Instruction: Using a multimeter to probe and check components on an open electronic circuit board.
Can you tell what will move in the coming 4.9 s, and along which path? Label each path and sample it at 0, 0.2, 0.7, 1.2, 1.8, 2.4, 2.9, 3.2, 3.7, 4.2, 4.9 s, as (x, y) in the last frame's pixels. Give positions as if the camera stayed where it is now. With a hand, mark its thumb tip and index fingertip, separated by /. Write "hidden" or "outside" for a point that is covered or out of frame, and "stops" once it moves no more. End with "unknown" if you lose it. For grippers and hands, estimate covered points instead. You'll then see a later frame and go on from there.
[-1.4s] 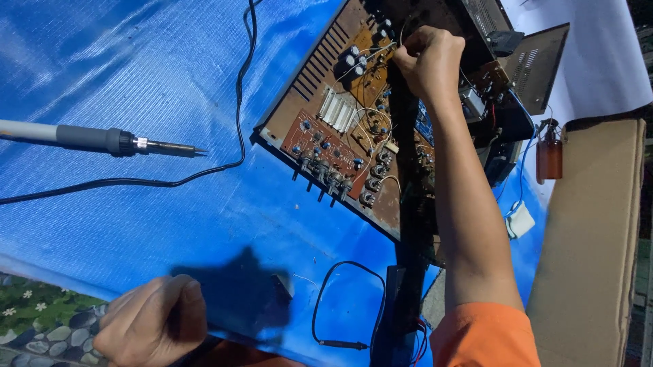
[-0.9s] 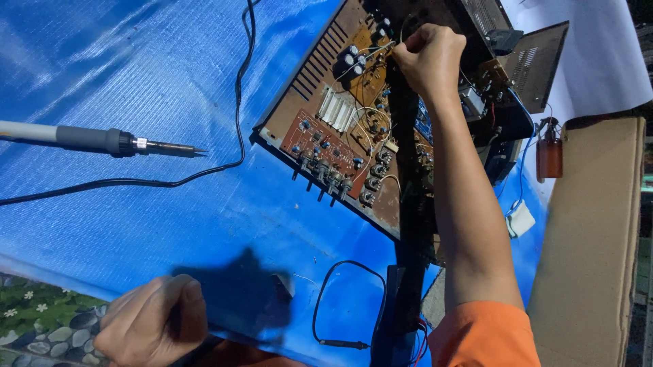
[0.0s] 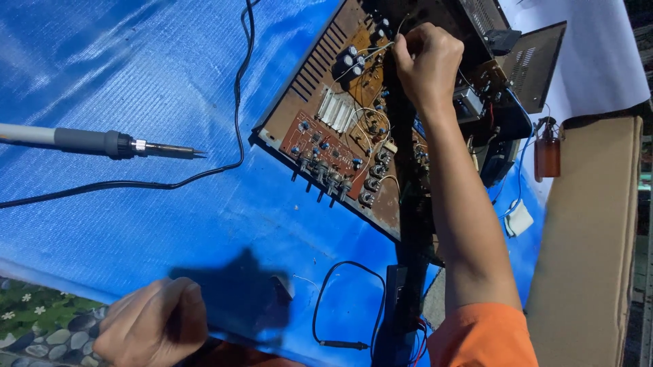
thin white wire: (399, 31) (399, 30) (402, 32) (404, 33) (408, 37) (412, 37) stops

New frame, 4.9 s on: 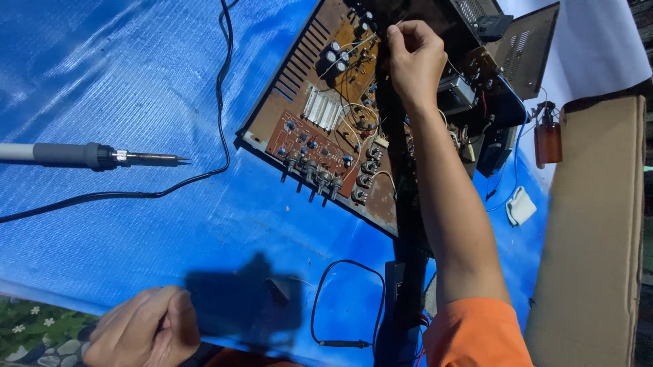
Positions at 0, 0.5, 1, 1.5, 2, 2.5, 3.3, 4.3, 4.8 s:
thin white wire: (394, 26) (390, 28) (388, 25) (388, 29) (385, 30) (386, 29) (381, 32) stops
right hand: (395, 30)/(393, 34) (393, 28)/(394, 38) (393, 21)/(394, 35) (392, 26)/(392, 35) (394, 25)/(390, 35) (399, 24)/(395, 42) stops

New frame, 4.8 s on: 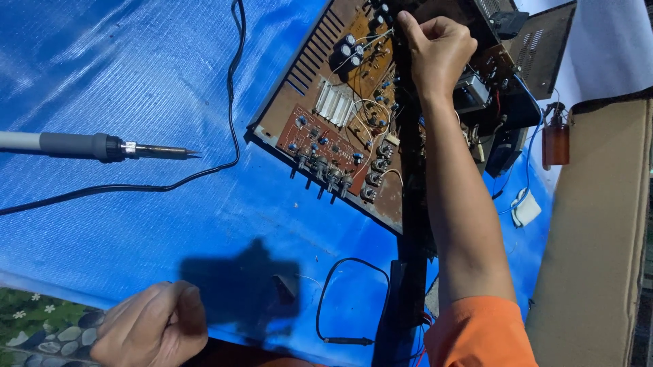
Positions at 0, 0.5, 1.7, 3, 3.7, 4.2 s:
right hand: (407, 15)/(415, 37) (408, 17)/(414, 27) (407, 14)/(415, 9) (403, 15)/(413, 5) (401, 16)/(414, 11) (406, 15)/(413, 6)

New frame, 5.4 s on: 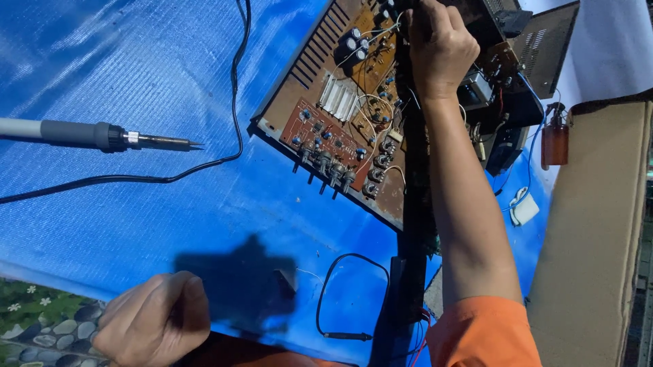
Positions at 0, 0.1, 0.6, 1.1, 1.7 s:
right hand: (412, 9)/(423, 2) (412, 9)/(423, 3) (421, 15)/outside (454, 15)/(455, 2) outside

